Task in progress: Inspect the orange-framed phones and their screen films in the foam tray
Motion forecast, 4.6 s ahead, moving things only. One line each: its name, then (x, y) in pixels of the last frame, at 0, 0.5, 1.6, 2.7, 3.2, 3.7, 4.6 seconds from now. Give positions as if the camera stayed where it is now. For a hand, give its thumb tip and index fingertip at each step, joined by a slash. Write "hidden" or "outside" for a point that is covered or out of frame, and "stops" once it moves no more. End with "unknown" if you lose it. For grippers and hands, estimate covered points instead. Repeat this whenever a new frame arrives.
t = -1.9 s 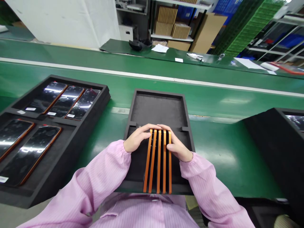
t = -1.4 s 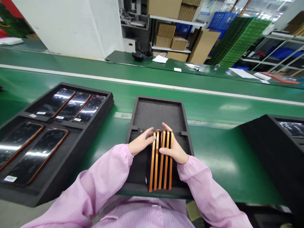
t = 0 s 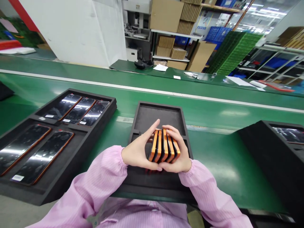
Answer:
stack of five orange-framed phones: (164, 147) (159, 154) (159, 160) (161, 159) (161, 158) (161, 160) (165, 165)
left hand: (161, 170)/(158, 120) (157, 177)/(158, 134) (154, 186)/(157, 141) (158, 187)/(159, 142) (159, 186)/(160, 139) (158, 177)/(157, 139) (160, 177)/(161, 143)
right hand: (157, 165)/(166, 133) (154, 178)/(164, 134) (149, 184)/(164, 157) (168, 165)/(165, 139) (179, 151)/(164, 146) (180, 162)/(171, 143) (175, 147)/(168, 144)

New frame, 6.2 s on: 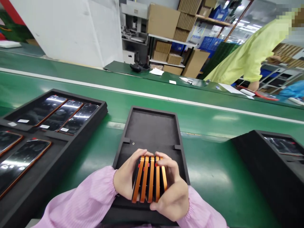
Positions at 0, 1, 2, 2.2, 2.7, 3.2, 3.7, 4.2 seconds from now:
stack of five orange-framed phones: (150, 179) (150, 181) (152, 173) (151, 174) (149, 180) (150, 185) (152, 189) (151, 188)
left hand: (147, 199)/(145, 151) (145, 217)/(147, 152) (146, 200)/(150, 145) (144, 207)/(148, 148) (142, 219)/(146, 151) (144, 220)/(149, 155) (151, 203)/(151, 159) (150, 202)/(150, 159)
right hand: (153, 206)/(159, 203) (151, 208)/(156, 177) (150, 198)/(152, 181) (150, 202)/(153, 199) (146, 211)/(153, 193) (161, 206)/(160, 159) (158, 191)/(158, 163) (166, 178)/(159, 157)

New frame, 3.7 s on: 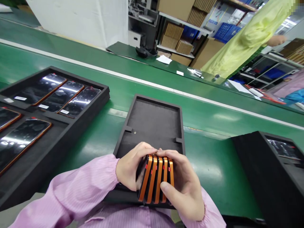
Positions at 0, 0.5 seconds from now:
right hand: (162, 181)/(165, 154) (172, 170)/(166, 148)

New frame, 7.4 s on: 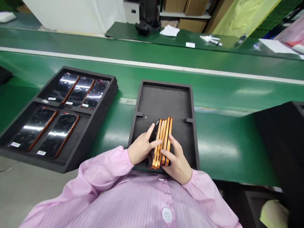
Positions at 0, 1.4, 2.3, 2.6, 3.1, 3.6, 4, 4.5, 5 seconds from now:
stack of five orange-framed phones: (161, 143) (162, 140) (157, 135) (159, 137) (159, 137) (158, 136) (159, 137) (159, 138) (159, 141)
left hand: (152, 146)/(161, 142) (163, 119)/(166, 117) (158, 118)/(163, 113) (162, 117)/(164, 115) (162, 117)/(164, 116) (162, 117)/(164, 116) (162, 117)/(164, 115) (160, 116)/(165, 116) (159, 116)/(165, 118)
right hand: (164, 158)/(159, 152) (163, 131)/(160, 125) (161, 115)/(160, 111) (163, 116)/(160, 113) (162, 115)/(159, 113) (163, 115)/(158, 113) (162, 115)/(158, 113) (161, 116)/(158, 116) (166, 120)/(163, 115)

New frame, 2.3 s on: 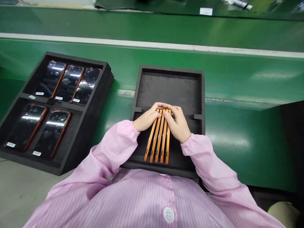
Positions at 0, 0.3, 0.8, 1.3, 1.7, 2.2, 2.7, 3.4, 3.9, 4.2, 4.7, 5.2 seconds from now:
stack of five orange-framed phones: (159, 136) (161, 138) (161, 138) (160, 138) (161, 138) (161, 139) (161, 142) stops
left hand: (160, 115)/(166, 109) (165, 114)/(168, 111) (165, 115)/(168, 112) (165, 115)/(168, 112) (165, 114)/(168, 112) (162, 114)/(169, 113) (161, 113)/(169, 116) stops
right hand: (165, 112)/(163, 106) (166, 113)/(163, 108) (166, 112)/(161, 109) (166, 112)/(161, 109) (166, 112)/(161, 109) (163, 113)/(160, 112) (169, 119)/(166, 110) stops

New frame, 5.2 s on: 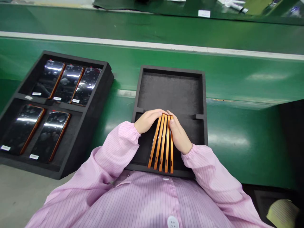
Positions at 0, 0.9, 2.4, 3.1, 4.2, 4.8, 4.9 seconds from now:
left hand: (162, 112)/(170, 116) (162, 112)/(170, 116) (162, 112)/(166, 115) (163, 113)/(166, 116) (161, 113)/(164, 115) (162, 114)/(164, 120) (166, 118)/(166, 119)
right hand: (170, 119)/(166, 110) (170, 120)/(166, 111) (170, 119)/(165, 112) (173, 117)/(166, 112) (169, 120)/(163, 117) stops

